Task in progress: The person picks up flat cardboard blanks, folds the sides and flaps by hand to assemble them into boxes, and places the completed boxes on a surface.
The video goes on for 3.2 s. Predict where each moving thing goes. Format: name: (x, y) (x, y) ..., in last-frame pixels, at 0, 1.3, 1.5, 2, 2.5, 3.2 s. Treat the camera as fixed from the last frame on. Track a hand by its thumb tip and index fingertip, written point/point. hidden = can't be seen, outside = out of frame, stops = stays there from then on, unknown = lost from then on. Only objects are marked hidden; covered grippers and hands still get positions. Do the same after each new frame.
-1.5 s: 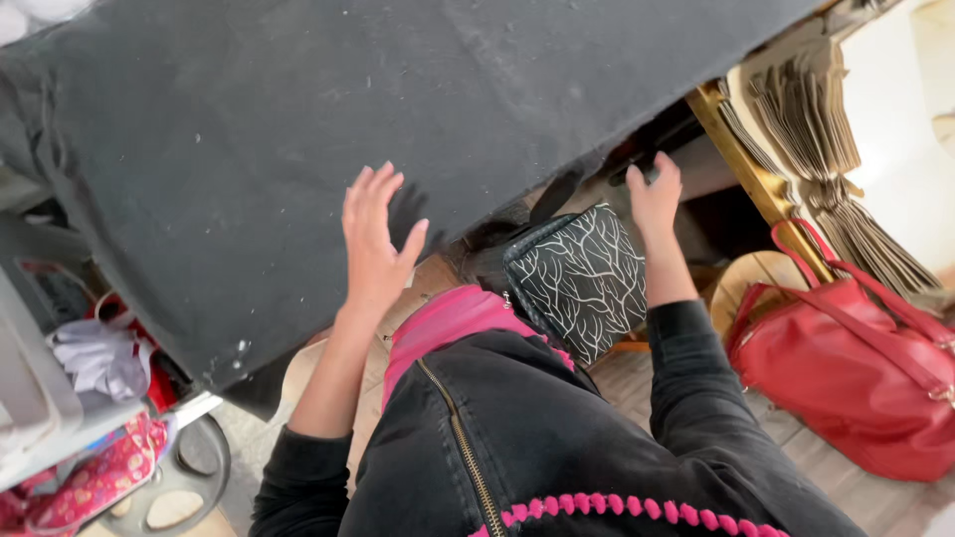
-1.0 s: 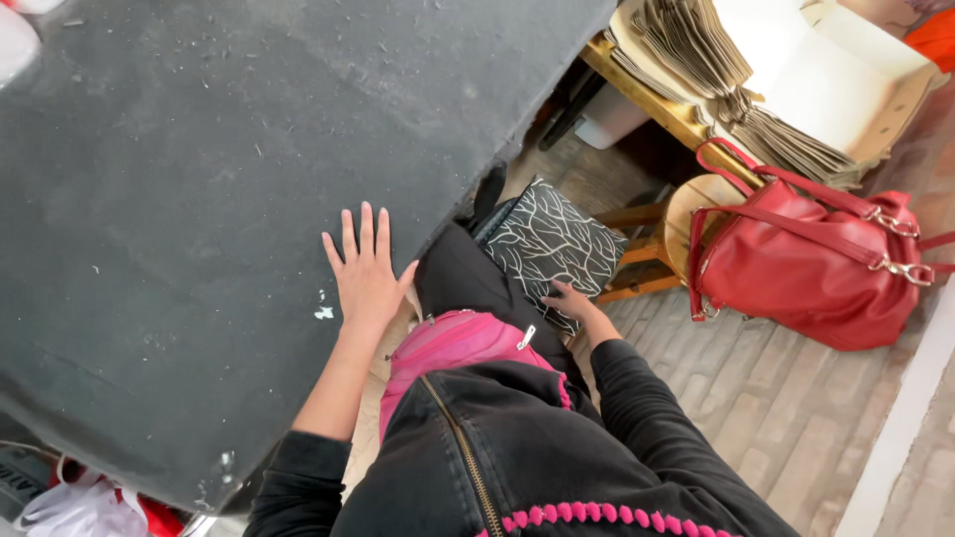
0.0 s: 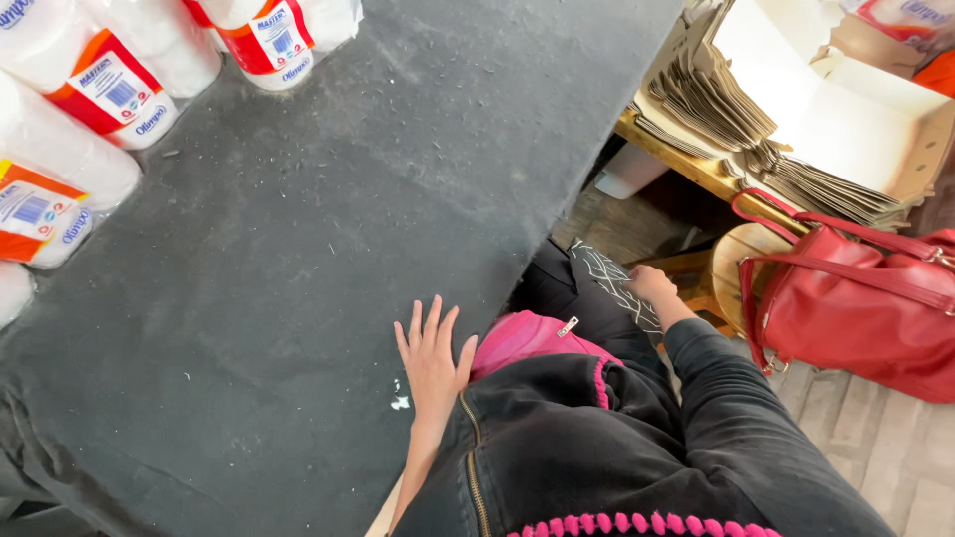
black leaf-patterned cushioned stool: (612, 283) (658, 281) stops
stack of flat cardboard blanks: (798, 119) (846, 117) (836, 108) (841, 100) (837, 117) (892, 29)
left hand: (476, 338)/(456, 310) (704, 79)/(691, 72) (664, 77)/(647, 96) (729, 26)/(698, 69) (692, 94)/(682, 90) (681, 73)/(693, 43)
right hand: (622, 285)/(629, 275) (855, 224)/(851, 236) (886, 223)/(881, 244) (867, 205)/(853, 247) (863, 209)/(848, 230) (940, 133)/(928, 134)

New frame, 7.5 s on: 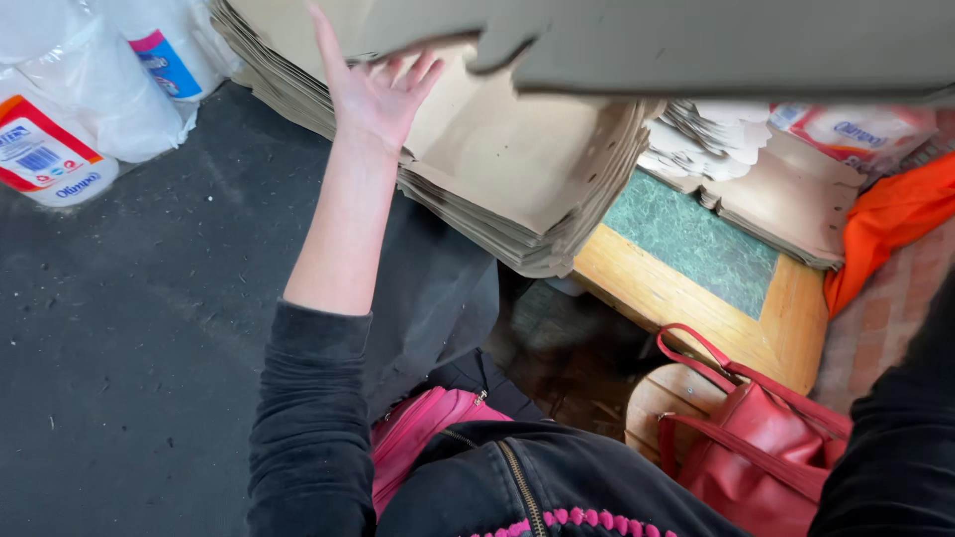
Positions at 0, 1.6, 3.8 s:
stack of flat cardboard blanks: (463, 127) (412, 132) (412, 132)
left hand: (316, 12)/(364, 58) (308, 241)/(245, 181) (307, 304)/(330, 313)
right hand: (941, 31)/outside (645, 167)/(624, 176) (568, 415)/(562, 417)

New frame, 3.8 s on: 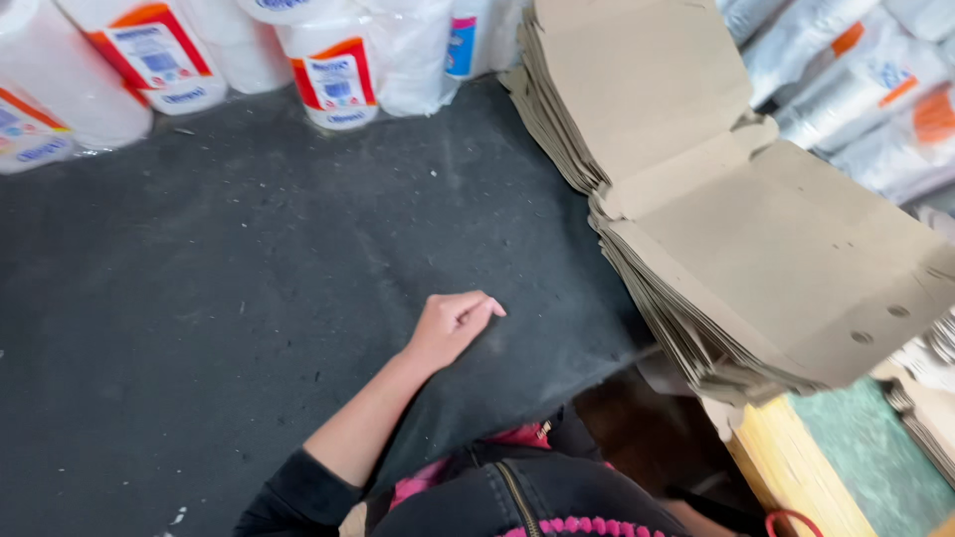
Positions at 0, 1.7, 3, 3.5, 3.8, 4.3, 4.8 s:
brown cardboard box blank: (689, 167) (711, 165) hidden (617, 186) (592, 182) (442, 183) (377, 202)
left hand: (491, 307)/(503, 323) (509, 301)/(523, 297) (522, 90)/(510, 39) (441, 142)/(449, 113) (408, 114)/(401, 71) (232, 44)/(219, 67) (164, 90)/(151, 64)
right hand: (651, 531)/(641, 528) (657, 103)/(655, 120) unknown

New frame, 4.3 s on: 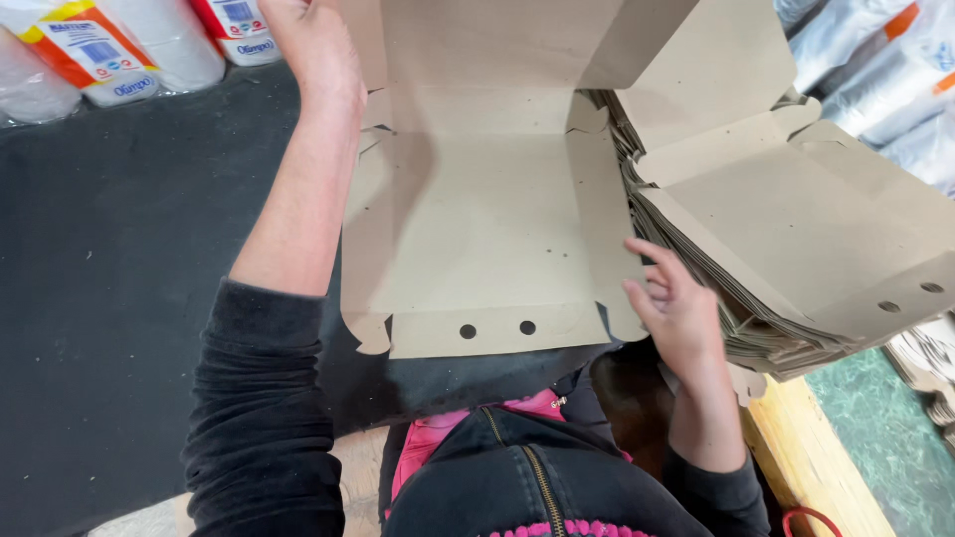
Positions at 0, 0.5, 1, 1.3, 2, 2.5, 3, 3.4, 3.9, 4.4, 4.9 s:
brown cardboard box blank: (485, 127) (421, 147) (420, 148) (418, 146) (417, 147) (415, 146) (417, 143) (415, 143) (406, 147) stops
left hand: outside (253, 26)/(245, 3) (395, 164)/(394, 148) (470, 347)/(473, 349) (473, 311)/(477, 279) (494, 302)/(510, 276) (507, 303)/(506, 275) (503, 304)/(506, 280) (343, 364)/(346, 326) (383, 312)/(379, 316) (394, 310)/(392, 314)
right hand: (635, 288)/(637, 245) (568, 273)/(561, 256) (568, 269)/(558, 258) (594, 294)/(561, 280) (547, 273)/(544, 269) (554, 271)/(554, 268) (525, 278)/(524, 275) (525, 281)/(532, 267) (424, 303)/(428, 300) stops

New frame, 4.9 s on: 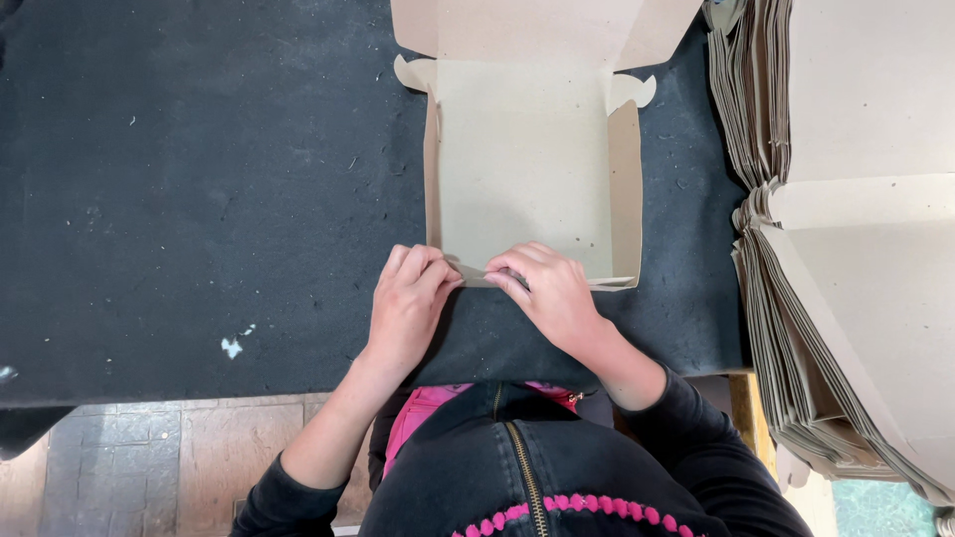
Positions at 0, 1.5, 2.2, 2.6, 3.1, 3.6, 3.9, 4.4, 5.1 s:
brown cardboard box blank: (525, 90) (604, 97) (626, 125) (615, 123) (615, 124) (607, 123) (597, 123) (568, 120) (459, 132)
left hand: (455, 275)/(452, 279) (379, 130)/(391, 105) (507, 183)/(497, 182) (518, 186)/(495, 188) (544, 184)/(521, 190) (544, 184)/(523, 189) (541, 188)/(527, 188) (482, 197)/(464, 191) (518, 250)/(537, 216)
right hand: (491, 275)/(490, 275) (743, 171)/(712, 197) (591, 251)/(616, 220) (590, 202)/(586, 215) (595, 198)/(583, 228) (580, 197)/(575, 230) (552, 191)/(583, 189) (639, 271)/(673, 207) (692, 237)/(708, 217)

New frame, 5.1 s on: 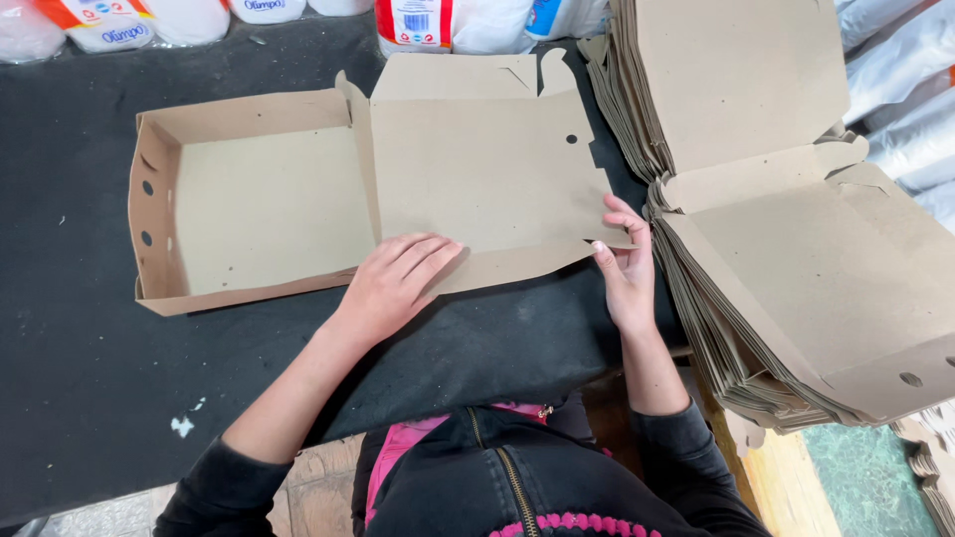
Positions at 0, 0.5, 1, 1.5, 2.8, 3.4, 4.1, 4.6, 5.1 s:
brown cardboard box blank: (373, 182) (379, 179) (382, 181) (379, 180) hidden (346, 59) (300, 154) (327, 150) (331, 145)
left hand: (447, 277)/(456, 243) (450, 242)/(460, 236) (453, 247)/(463, 243) (449, 254)/(461, 249) unknown
right hand: (601, 239)/(611, 219) (611, 233)/(602, 231) (567, 238)/(567, 237) (600, 219)/(615, 200) (634, 227)/(734, 165) (426, 262)/(429, 195) (479, 207)/(470, 200) (490, 197)/(482, 197) (486, 197)/(479, 195)

